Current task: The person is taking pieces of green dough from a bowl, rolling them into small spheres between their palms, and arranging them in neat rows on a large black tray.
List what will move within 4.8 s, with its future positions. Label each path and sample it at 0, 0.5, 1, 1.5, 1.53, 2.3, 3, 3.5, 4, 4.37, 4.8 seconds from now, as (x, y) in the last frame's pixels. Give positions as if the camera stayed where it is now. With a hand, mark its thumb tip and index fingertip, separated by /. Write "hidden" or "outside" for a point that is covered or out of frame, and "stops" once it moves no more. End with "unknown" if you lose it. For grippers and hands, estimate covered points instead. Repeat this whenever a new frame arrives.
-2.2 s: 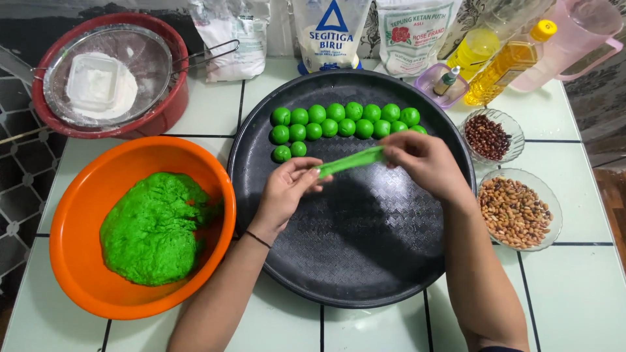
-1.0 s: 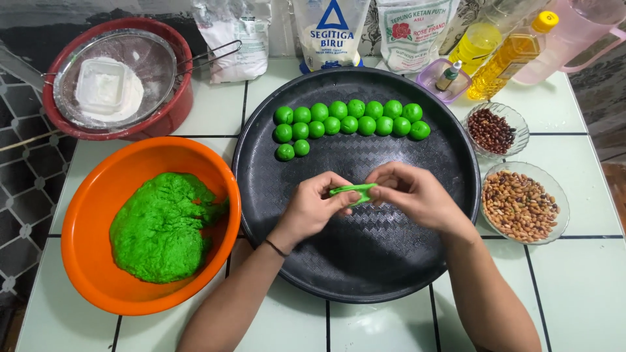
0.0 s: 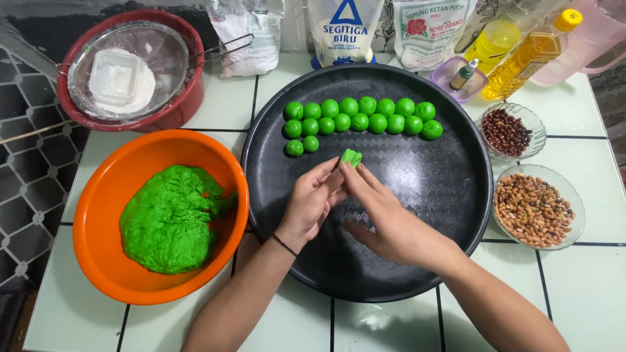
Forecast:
small piece of green dough: (351, 157) (363, 179) hidden hidden hidden hidden hidden hidden hidden hidden hidden
left hand: (341, 171)/(344, 157) (364, 190)/(363, 174) (345, 165)/(359, 162) (378, 202)/(388, 174) (385, 204)/(391, 172) (321, 171)/(351, 148) (337, 162)/(380, 152) (325, 199)/(358, 171) (352, 188)/(392, 167) (349, 169)/(382, 147) (342, 149)/(366, 131)
right hand: (349, 227)/(343, 164) (364, 177)/(360, 162) (343, 222)/(345, 185) (354, 195)/(350, 145) (351, 205)/(348, 149) (332, 238)/(328, 172) (323, 256)/(322, 214) (334, 251)/(326, 208) (346, 233)/(342, 187) (349, 226)/(346, 181) (331, 210)/(326, 167)

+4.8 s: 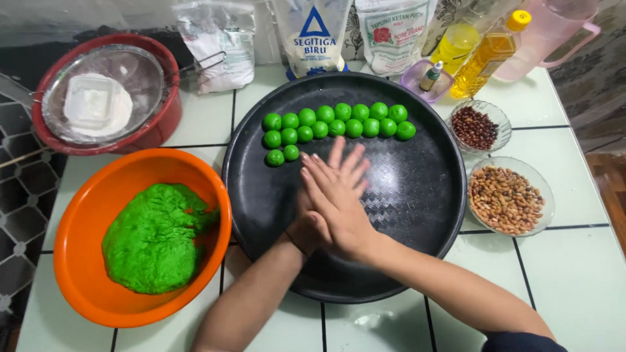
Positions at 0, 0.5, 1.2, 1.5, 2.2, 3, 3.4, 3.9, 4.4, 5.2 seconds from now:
left hand: (315, 154)/(338, 135) (281, 143)/(325, 123) (296, 108)/(324, 88) (316, 132)/(344, 114) (329, 198)/(340, 161) (273, 163)/(313, 136) (271, 180)/(308, 148) (311, 207)/(322, 178) (267, 185)/(309, 152) (263, 172)/(305, 140)
right hand: (308, 212)/(300, 171) (320, 178)/(307, 142) (319, 166)/(315, 126) (315, 192)/(313, 145) (311, 238)/(301, 198) (303, 215)/(290, 181) (305, 212)/(289, 181) (313, 217)/(306, 182) (289, 255)/(280, 208) (290, 209)/(279, 172)

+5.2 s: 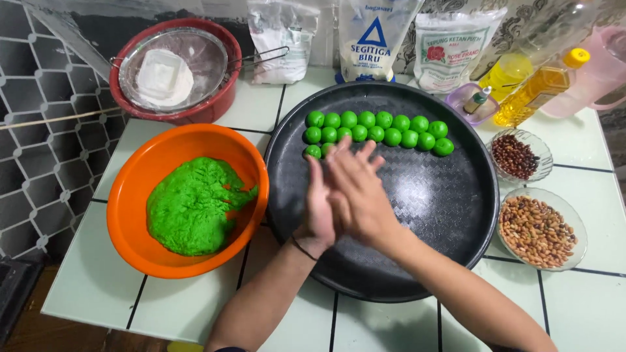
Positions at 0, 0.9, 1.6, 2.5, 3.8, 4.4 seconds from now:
left hand: (309, 157)/(351, 136) (311, 159)/(353, 142) (309, 157)/(358, 140) (334, 163)/(368, 148) (320, 147)/(364, 131) (313, 151)/(359, 130)
right hand: (330, 193)/(327, 158) (317, 209)/(311, 174) (324, 218)/(318, 182) (335, 196)/(328, 160) (339, 188)/(336, 148) (318, 209)/(308, 174)

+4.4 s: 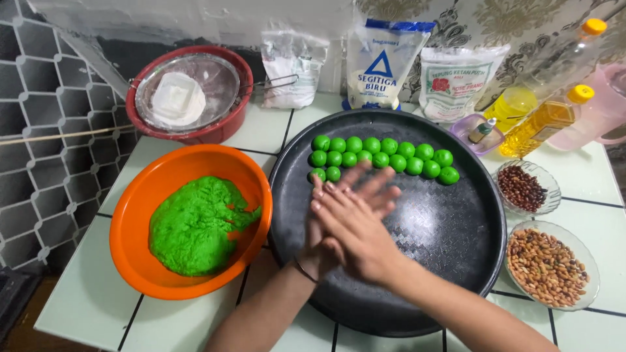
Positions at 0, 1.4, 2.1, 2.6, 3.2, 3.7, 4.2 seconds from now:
left hand: (319, 179)/(365, 160) (336, 190)/(377, 174) (338, 176)/(381, 168) (350, 181)/(390, 177) (329, 178)/(382, 166) (357, 194)/(374, 169) (372, 192)/(387, 170)
right hand: (322, 238)/(313, 202) (331, 256)/(321, 216) (329, 254)/(325, 216) (352, 238)/(348, 194) (340, 237)/(341, 193) (345, 243)/(347, 188) (449, 173)/(410, 142)

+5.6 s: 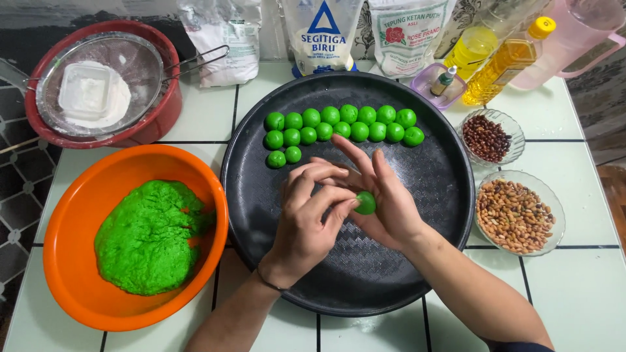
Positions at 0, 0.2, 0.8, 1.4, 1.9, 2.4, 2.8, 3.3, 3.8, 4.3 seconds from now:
small piece of green dough: (364, 202) (339, 185) (341, 185) (339, 198) (317, 182) (336, 194) (335, 197) (331, 192) (339, 195) (340, 189)
left hand: (354, 195)/(351, 194) (328, 180)/(325, 182) (338, 192)/(337, 185) (332, 194)/(334, 195) (319, 177)/(328, 170) (328, 181)/(343, 179) (344, 199)/(351, 191) (331, 192)/(327, 183) (339, 194)/(337, 187) (338, 191)/(339, 182)
right hand: (379, 154)/(336, 140) (359, 177)/(335, 162) (351, 192)/(346, 166) (344, 195)/(338, 179) (349, 187)/(343, 165) (334, 193)/(330, 167) (340, 192)/(329, 177) (337, 204)/(331, 181) (348, 191)/(342, 182) (347, 187)/(343, 179)

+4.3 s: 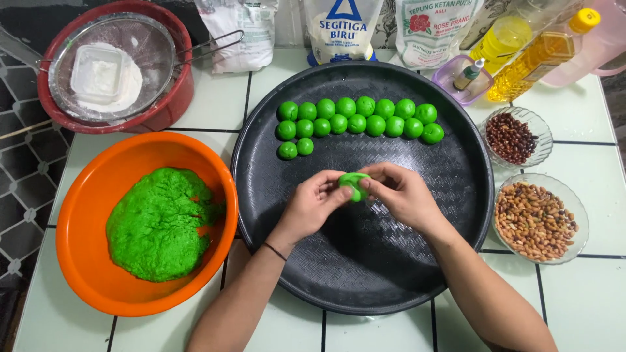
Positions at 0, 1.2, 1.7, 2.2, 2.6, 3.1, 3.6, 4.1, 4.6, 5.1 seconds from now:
small piece of green dough: (353, 186) (334, 183) (341, 190) (339, 191) (341, 196) (340, 191) (341, 188) (351, 170) (354, 174) (371, 169)
left hand: (351, 188)/(352, 178) (353, 179)/(358, 175) (341, 178)/(357, 182) (338, 178)/(353, 175) (336, 177)/(354, 177) (344, 190)/(348, 164) (341, 186)/(352, 168) (352, 157)/(359, 144) (352, 165)/(362, 151) (349, 172)/(359, 154)
right hand: (361, 184)/(357, 175) (357, 181)/(351, 161) (351, 186)/(348, 174) (349, 184)/(345, 169) (350, 188)/(348, 178) (352, 185)/(353, 180) (351, 186)/(353, 178) (361, 185)/(354, 164) (360, 180)/(361, 161) (385, 166)/(391, 149)

